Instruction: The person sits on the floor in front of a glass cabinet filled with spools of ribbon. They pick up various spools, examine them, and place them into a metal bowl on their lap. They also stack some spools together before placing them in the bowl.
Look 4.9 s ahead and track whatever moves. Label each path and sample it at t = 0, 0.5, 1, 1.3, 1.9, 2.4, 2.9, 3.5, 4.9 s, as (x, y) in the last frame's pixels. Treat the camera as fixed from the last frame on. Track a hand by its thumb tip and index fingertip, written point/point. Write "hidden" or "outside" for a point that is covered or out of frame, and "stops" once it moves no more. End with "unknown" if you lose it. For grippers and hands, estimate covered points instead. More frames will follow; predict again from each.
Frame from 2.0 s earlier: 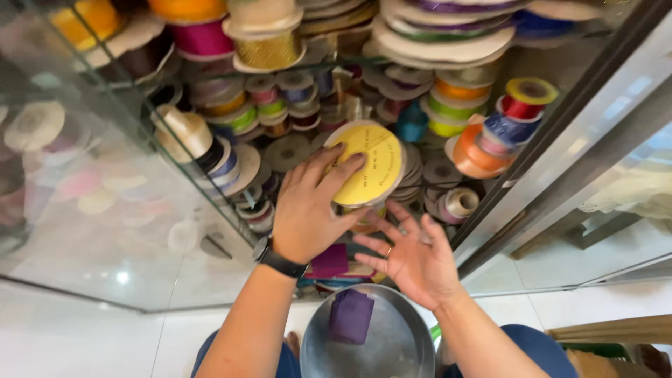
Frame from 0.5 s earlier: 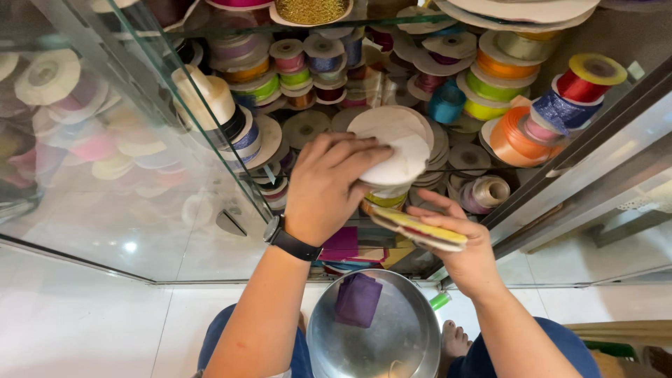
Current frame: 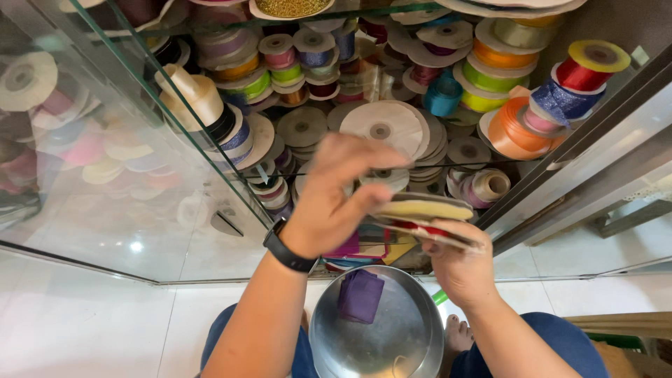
stack of flat ribbon spools with yellow label: (425, 220) (500, 205) (482, 204) (436, 229) (420, 244) (372, 213) (331, 164) (355, 112) (359, 113)
left hand: (392, 204)/(411, 167) (373, 179)/(397, 160) (460, 228)/(458, 202) (451, 284)/(406, 218) (429, 274)/(409, 225) (370, 228)/(362, 202) (326, 186)/(330, 158) (329, 134)/(353, 97) (377, 222)/(375, 189)
right hand: (426, 250)/(432, 232) (530, 212)/(483, 208) (523, 212)/(474, 192) (462, 237)/(440, 217) (424, 255)/(435, 205) (431, 238)/(430, 200) (441, 229)/(428, 202) (433, 234)/(405, 213) (403, 244)/(406, 229)

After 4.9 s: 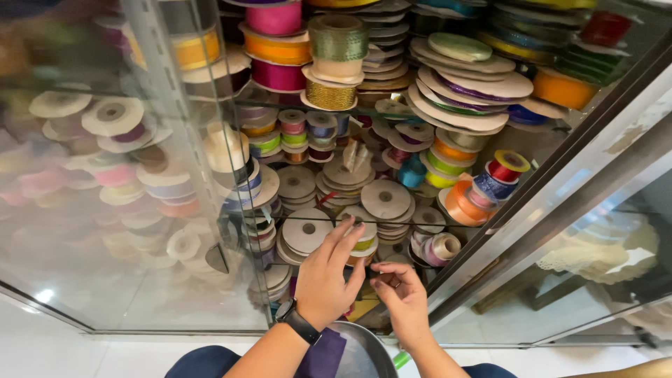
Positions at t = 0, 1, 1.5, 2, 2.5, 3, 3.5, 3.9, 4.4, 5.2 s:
stack of large white ribbon spools: (465, 89) (465, 86) (464, 77) (472, 92) (405, 206) (348, 240) (376, 273) (392, 287) (417, 300) (405, 290)
small light green ribbon spool: (459, 47) (463, 48) (468, 51) (473, 54) (424, 206) (353, 243) (381, 286) (406, 308) hidden hidden
left hand: (362, 262)/(364, 234) (353, 262)/(367, 248) (357, 264)/(371, 253) (356, 265)/(371, 252) (336, 267)/(346, 223) (345, 256)/(348, 230) (380, 300)/(361, 242) (404, 346)/(397, 270) (391, 304)/(400, 280) (392, 299)/(397, 275)
right hand: (377, 289)/(380, 276) (449, 149)/(472, 37) (476, 128)/(455, 38) (476, 128)/(476, 76) (421, 262)/(425, 257) (382, 272)/(355, 277) (401, 302)/(416, 259) (421, 299)/(390, 278) (444, 313)/(417, 286) (439, 305)/(417, 286)

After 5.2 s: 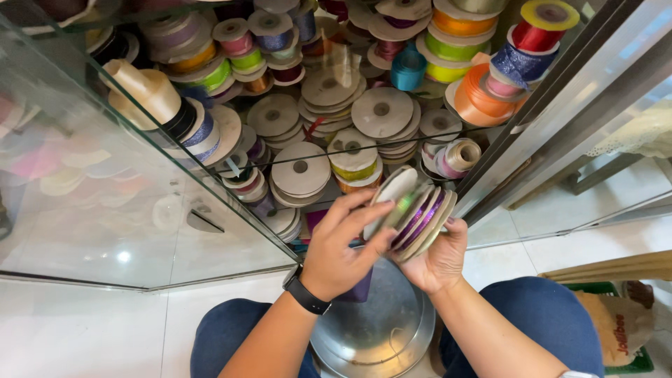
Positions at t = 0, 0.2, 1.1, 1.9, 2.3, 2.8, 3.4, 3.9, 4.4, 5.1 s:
stack of large white ribbon spools: (412, 215) (413, 215) (383, 210) (395, 217) (397, 218) (395, 224) (398, 222) (403, 216) (409, 215) (401, 216)
small light green ribbon spool: hidden hidden (398, 229) (416, 225) (418, 226) (416, 232) (419, 229) (432, 223) (433, 221) (428, 221)
flat white ribbon spool: hidden hidden (359, 202) (351, 194) (305, 137) (272, 111) (271, 112) (271, 112) (271, 112) hidden
flat white ribbon spool: hidden hidden hidden hidden hidden hidden hidden (378, 188) (310, 159) (271, 113)
left hand: (391, 234)/(392, 206) (380, 228)/(394, 209) (396, 244)/(347, 178) (338, 202)/(329, 176) (299, 166)/(290, 160) (277, 130)/(274, 126) (306, 138)/(315, 134) (372, 202)/(362, 166) (294, 186)/(296, 172) (339, 196)/(329, 182)
right hand: (452, 225)/(424, 209) (450, 228)/(424, 214) (407, 214)/(396, 204) (416, 231)/(392, 197) (419, 234)/(394, 197) (419, 236)/(389, 203) (422, 237)/(393, 201) (434, 232)/(407, 192) (438, 231)/(411, 195) (432, 228)/(404, 195)

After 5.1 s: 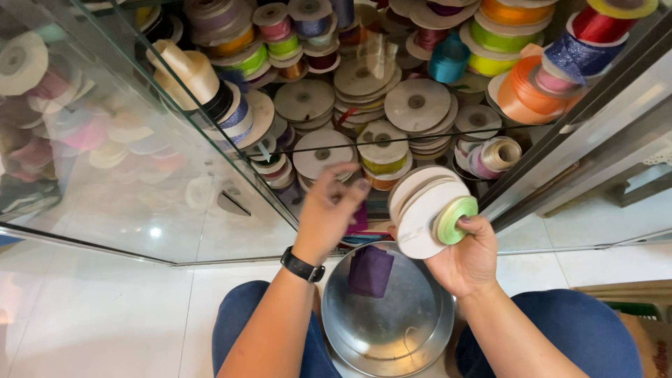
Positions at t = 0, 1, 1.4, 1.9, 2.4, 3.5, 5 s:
stack of large white ribbon spools: (428, 212) (413, 236) (427, 235) (429, 226) (411, 207) (343, 163) (335, 148)
small light green ribbon spool: (457, 219) (432, 233) (441, 232) (445, 223) (437, 223) (419, 225) (388, 143)
flat white ribbon spool: (415, 187) (307, 96) stops
left hand: (367, 187)/(357, 172) (308, 110)/(304, 109) (314, 116)/(285, 97) (330, 170)/(333, 138) (404, 203)/(396, 186) (323, 169)/(304, 151) (386, 164)/(384, 167)
right hand: (461, 227)/(433, 192) (436, 239)/(425, 204) (444, 239)/(429, 204) (449, 231)/(431, 209) (436, 227)/(423, 210) (427, 229)/(420, 217) (463, 210)/(421, 197)

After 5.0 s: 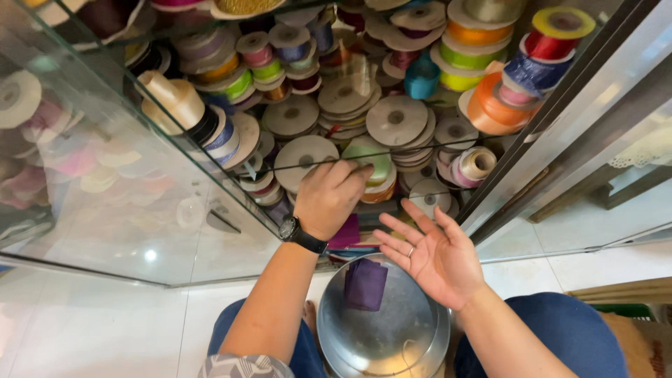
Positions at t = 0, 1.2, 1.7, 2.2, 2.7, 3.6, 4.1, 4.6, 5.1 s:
white spool of purple ribbon: (416, 22) (416, 22) (416, 22) (420, 20) (412, 24) (318, 90) (395, 218) (377, 217) (340, 210)
white spool of thin blue ribbon: hidden hidden hidden hidden hidden (341, 118) (399, 167) (401, 216) (358, 176)
left hand: (366, 177)/(365, 180) (394, 197)/(383, 201) (397, 79)/(401, 46) (439, 42)/outside (430, 51)/(423, 8) (339, 121)/(318, 72) (408, 249)/(410, 198) (394, 233)/(381, 199) (363, 219)/(350, 191)
right hand: (442, 217)/(404, 207) (417, 246)/(420, 217) (437, 228)/(432, 210) (442, 227)/(432, 212) (443, 227)/(432, 214) (429, 232)/(415, 222) (408, 267)/(398, 239) (403, 235)/(403, 219) (412, 229)/(410, 218)

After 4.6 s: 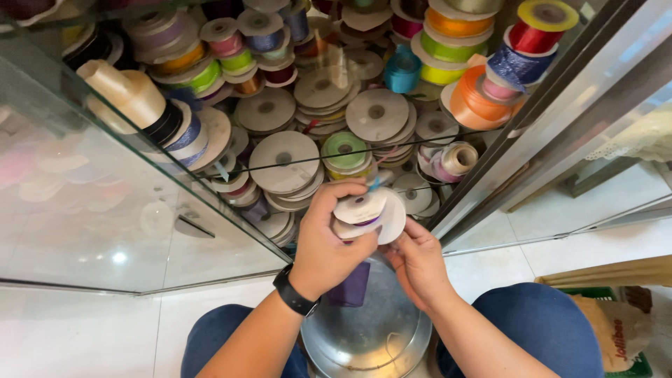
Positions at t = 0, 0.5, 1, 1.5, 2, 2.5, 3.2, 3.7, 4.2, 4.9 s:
white spool of purple ribbon: (359, 214) (321, 209) (314, 217) (326, 222) (325, 224) (362, 249) (363, 216) (397, 174) (396, 168) (398, 168)
white spool of thin blue ribbon: (384, 213) (339, 173) (329, 175) (340, 179) (338, 179) (373, 192) (437, 196) (508, 183) (460, 180) (392, 202)
small white ribbon spool: (388, 225) (387, 213) (436, 129) (449, 122) (445, 117) stops
left hand: (377, 231)/(363, 196) (345, 218)/(331, 188) (338, 224)/(319, 194) (349, 230)/(335, 201) (347, 231)/(333, 201) (382, 267)/(379, 227) (366, 234)/(366, 206) (392, 196)/(405, 190) (398, 186)/(402, 186) (371, 203)/(387, 199)
right hand: (385, 231)/(384, 214) (394, 225)/(392, 213) (419, 162)/(415, 161) (426, 147)/(426, 138) (402, 146)/(401, 144) (386, 211)/(371, 196) (444, 209)/(439, 206) (523, 200)/(497, 197) (475, 188)/(466, 177) (411, 195)/(398, 211)

